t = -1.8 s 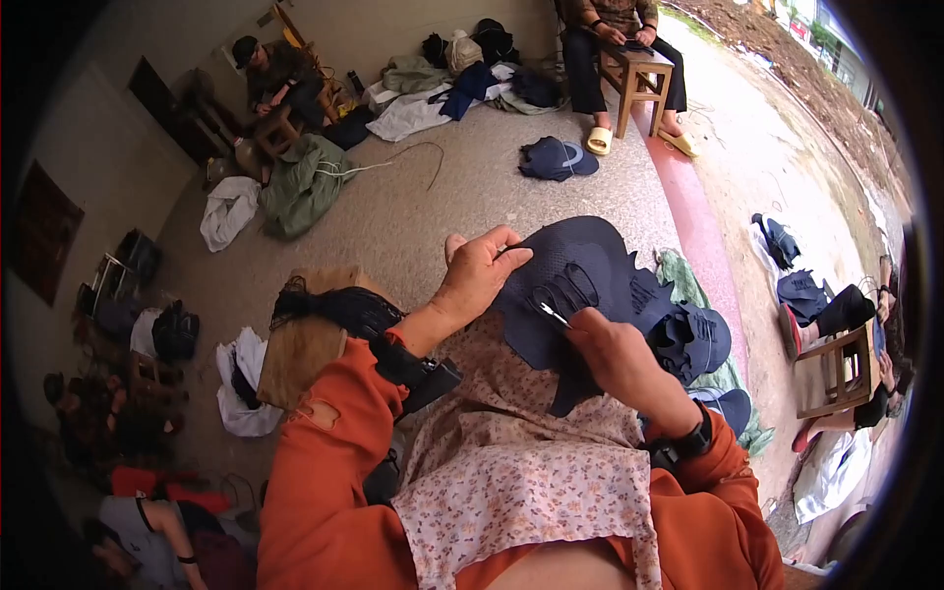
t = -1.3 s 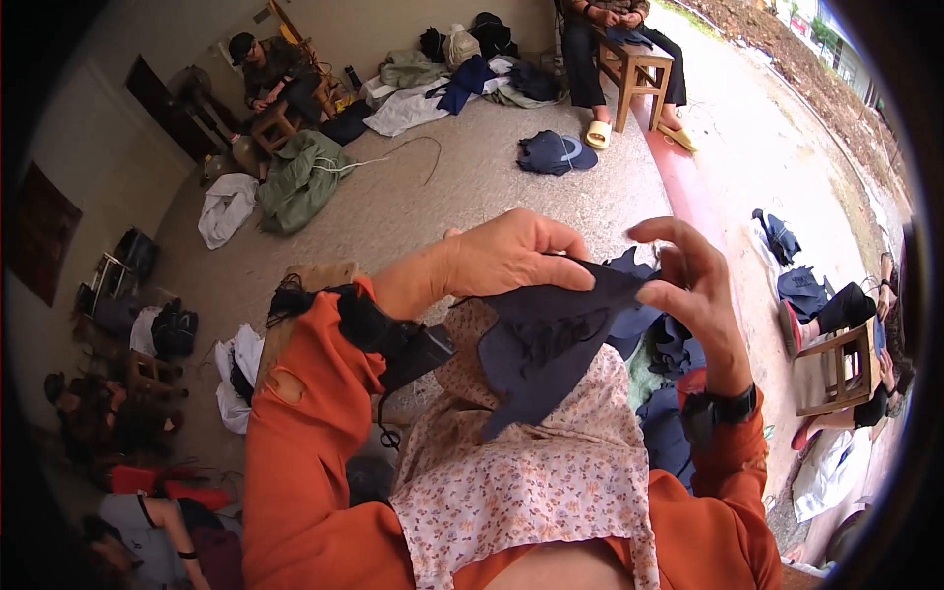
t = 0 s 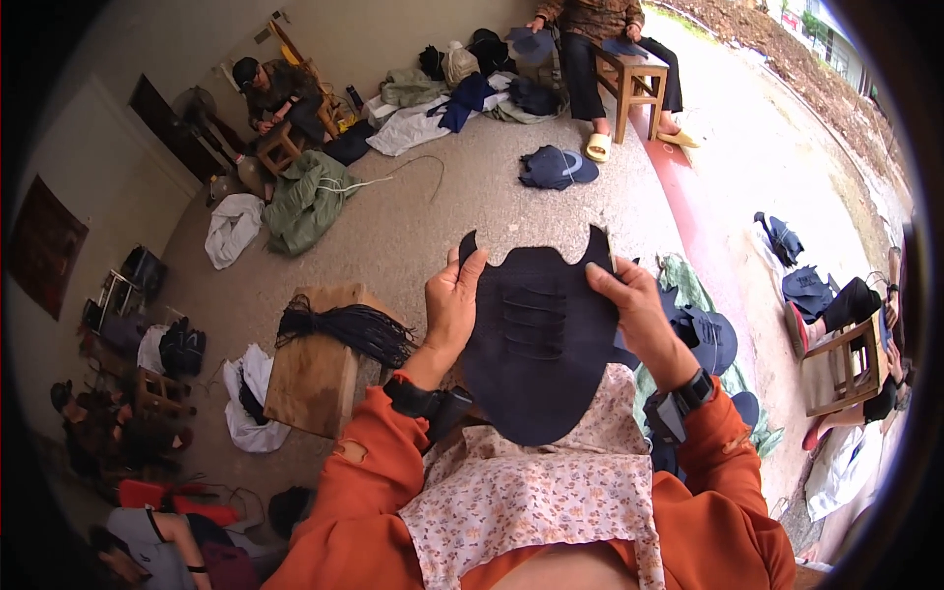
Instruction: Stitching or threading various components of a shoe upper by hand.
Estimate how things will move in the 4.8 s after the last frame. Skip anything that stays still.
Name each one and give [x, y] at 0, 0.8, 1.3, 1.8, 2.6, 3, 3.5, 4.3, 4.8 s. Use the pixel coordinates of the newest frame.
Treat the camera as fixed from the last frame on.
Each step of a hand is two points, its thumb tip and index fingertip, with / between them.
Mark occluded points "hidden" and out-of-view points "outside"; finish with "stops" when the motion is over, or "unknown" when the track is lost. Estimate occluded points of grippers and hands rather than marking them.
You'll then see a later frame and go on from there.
metal lacing needle: [612, 254] [581, 331] [540, 299] [567, 294] [540, 296] [563, 302] [558, 310] [550, 292] [551, 293]
left hand: [481, 255]/[484, 276] [490, 270]/[488, 281] [487, 266]/[493, 282] [494, 261]/[492, 266] [482, 260]/[478, 279] [543, 330]/[553, 318] [490, 316]/[495, 288] [502, 315]/[499, 306] [484, 331]/[478, 319]
right hand: [592, 269]/[583, 271] [579, 329]/[577, 314] [553, 318]/[561, 310] [564, 320]/[565, 319] [551, 322]/[556, 326] [586, 321]/[577, 315] [571, 331]/[574, 328] [562, 312]/[567, 310] [562, 312]/[567, 309]

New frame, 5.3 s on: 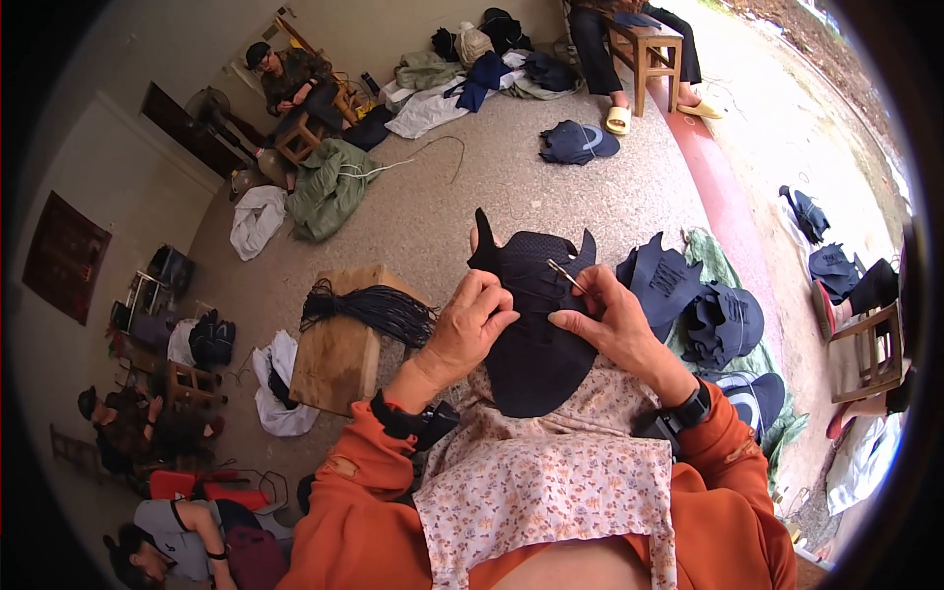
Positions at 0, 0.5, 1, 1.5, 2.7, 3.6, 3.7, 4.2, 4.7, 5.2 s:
metal lacing needle: [565, 276] [566, 298] [545, 341] [554, 334] [569, 290] [549, 281] [545, 282] [537, 279] [543, 280] [549, 281]
left hand: [512, 315]/[507, 303] [496, 278]/[480, 254] [492, 246]/[486, 254] [492, 245]/[492, 256] [547, 300]/[547, 290] [573, 305]/[561, 247] [565, 309]/[544, 260] [546, 316]/[540, 294] [549, 278]/[554, 261] [551, 267]/[556, 259]
right hand: [557, 320]/[581, 295] [574, 320]/[583, 309] [563, 333]/[564, 319] [576, 340]/[576, 325] [598, 301]/[594, 298] [573, 294]/[579, 286] [574, 295]/[582, 286] [554, 286]/[581, 287] stops

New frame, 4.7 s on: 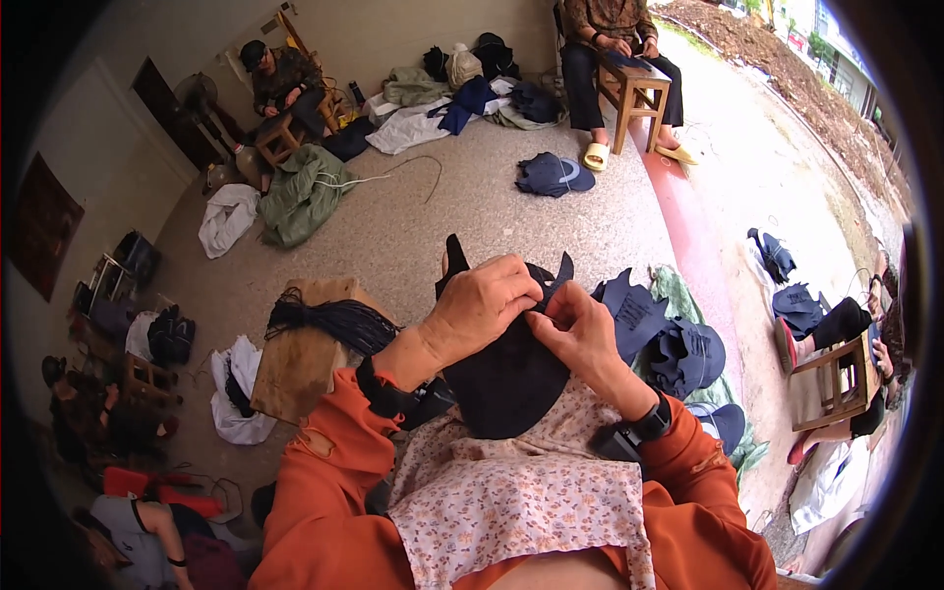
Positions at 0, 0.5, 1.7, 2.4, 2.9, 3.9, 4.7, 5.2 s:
navy shoe upper with black lace: [509, 351] [510, 350] [517, 344] [519, 346] [529, 339] [526, 341] [530, 340] [536, 323]
metal lacing needle: [521, 308] [526, 309] [537, 305] [666, 323] [606, 290] [568, 266] [617, 269] [649, 272]
left hand: [530, 306]/[536, 290] [531, 296]/[537, 288] [525, 274]/[519, 245] [482, 254]/[481, 266] [481, 258]/[451, 240] [483, 277]/[459, 261] [458, 296]/[463, 297] [461, 279]/[471, 270]
right hand: [532, 318]/[556, 317] [532, 320]/[557, 317] [556, 319]/[561, 319] [664, 334]/[661, 342] [595, 314]/[596, 316] [564, 290]/[567, 294] [604, 293]/[603, 309] [605, 282]/[592, 275]

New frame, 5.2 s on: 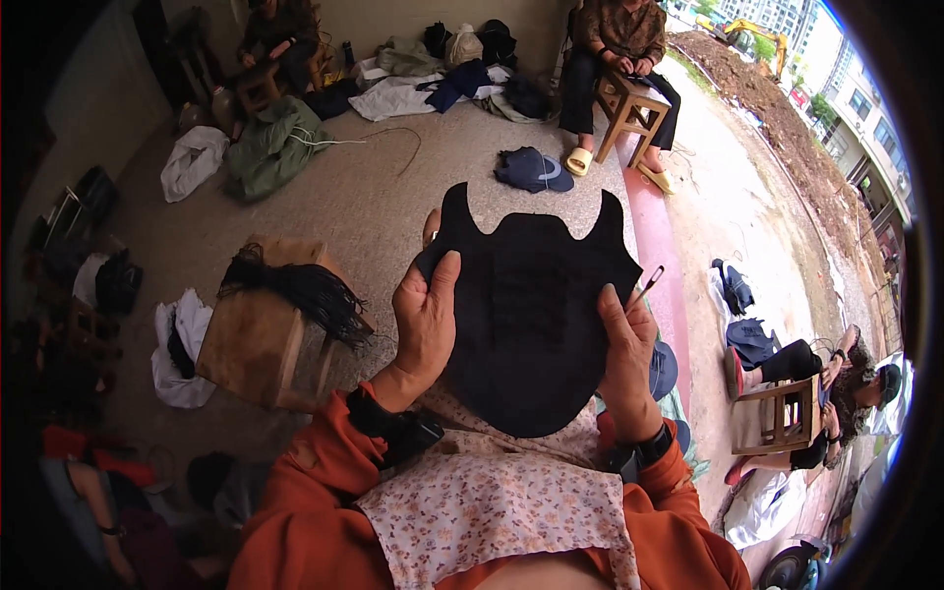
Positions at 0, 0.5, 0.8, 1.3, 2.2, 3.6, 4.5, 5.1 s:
navy shoe upper with black lace: [527, 317] [519, 312] [497, 327] [515, 329] [519, 326] [523, 336] [525, 335] [504, 326]
metal lacing needle: [647, 285] [575, 296] [584, 287] hidden hidden [538, 277] [558, 251] [599, 299]
left hand: [455, 259]/[462, 252] [433, 282]/[433, 284] [391, 224]/[383, 208] [522, 336]/[496, 248] [518, 334]/[521, 278] [522, 330]/[533, 284] [521, 331]/[530, 282] [438, 277]/[420, 228]
right hand: [603, 286]/[590, 278] [558, 298]/[544, 302] [566, 293]/[549, 295] [556, 288]/[541, 299] [557, 291]/[540, 297] [539, 298]/[551, 283] [552, 276]/[547, 287] [594, 303]/[585, 316]

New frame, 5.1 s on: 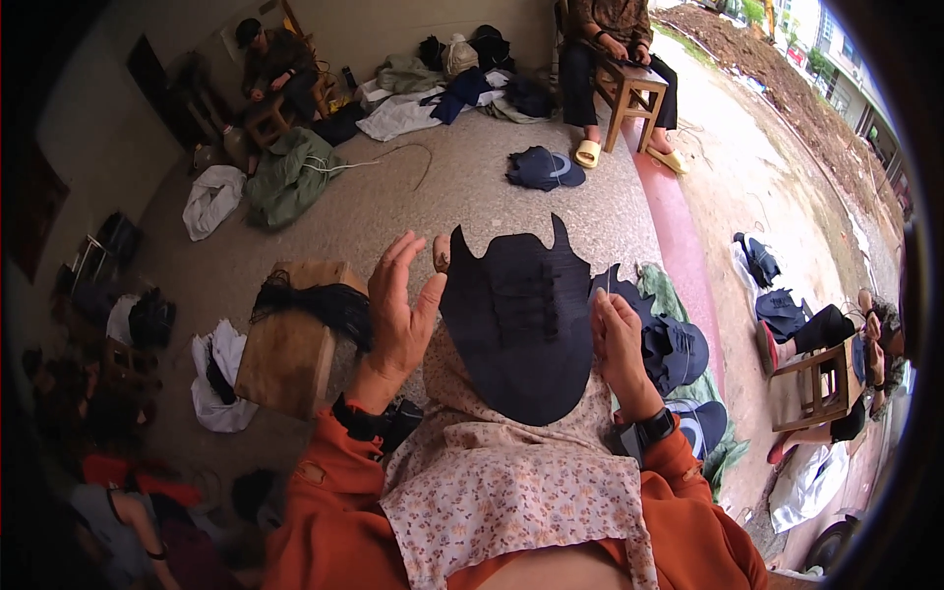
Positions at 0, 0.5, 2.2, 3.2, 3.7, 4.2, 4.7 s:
navy shoe upper with black lace: [522, 322] [520, 319] [614, 311] stops
metal lacing needle: [608, 285] [575, 293] hidden hidden hidden hidden hidden
left hand: [444, 279]/[425, 237] [528, 322]/[518, 246] [472, 224]/[506, 254] [489, 228]/[513, 259] [472, 231]/[509, 250] [492, 243]/[512, 248] [304, 332]/[304, 325]
right hand: [603, 289]/[596, 303] [564, 312]/[557, 320] [609, 407]/[604, 413] [609, 397]/[610, 403] [629, 326]/[632, 331] [543, 363]/[551, 363] [589, 447]/[591, 451]

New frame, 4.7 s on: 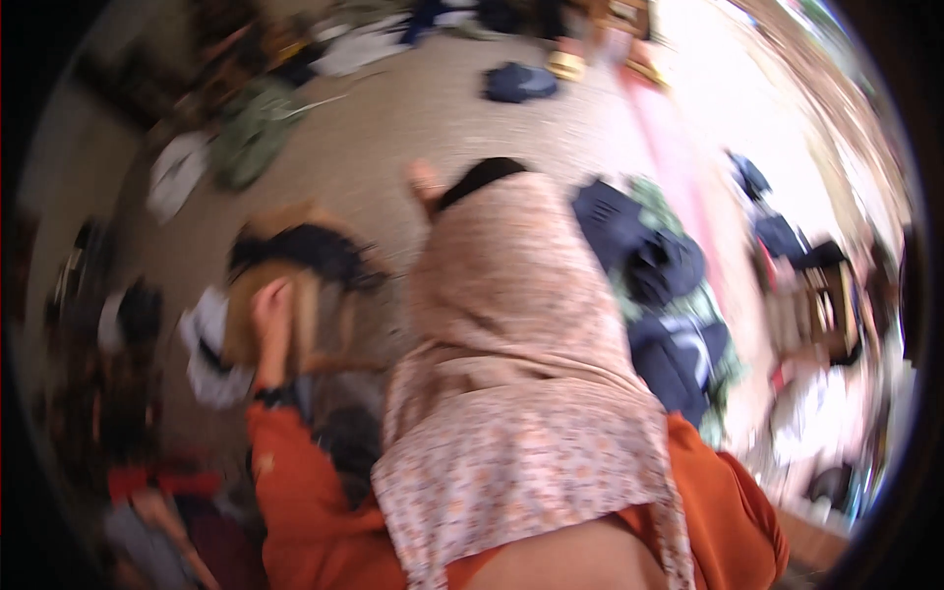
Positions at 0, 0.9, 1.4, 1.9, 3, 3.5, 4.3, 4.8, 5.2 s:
metal lacing needle: hidden [621, 381] hidden hidden [245, 320] hidden hidden hidden hidden
left hand: [284, 294]/[283, 286] [327, 245]/[321, 235] [482, 143]/[497, 162] [535, 197]/[545, 176] [250, 336]/[247, 335] [269, 312]/[261, 300] stops
right hand: [593, 369]/[596, 373] [622, 394]/[615, 399] [612, 384]/[607, 388] [632, 313]/[619, 317] [618, 379]/[615, 380] [604, 385]/[604, 376] [610, 378]/[610, 378] [616, 374]/[614, 377] [612, 383]/[618, 386]

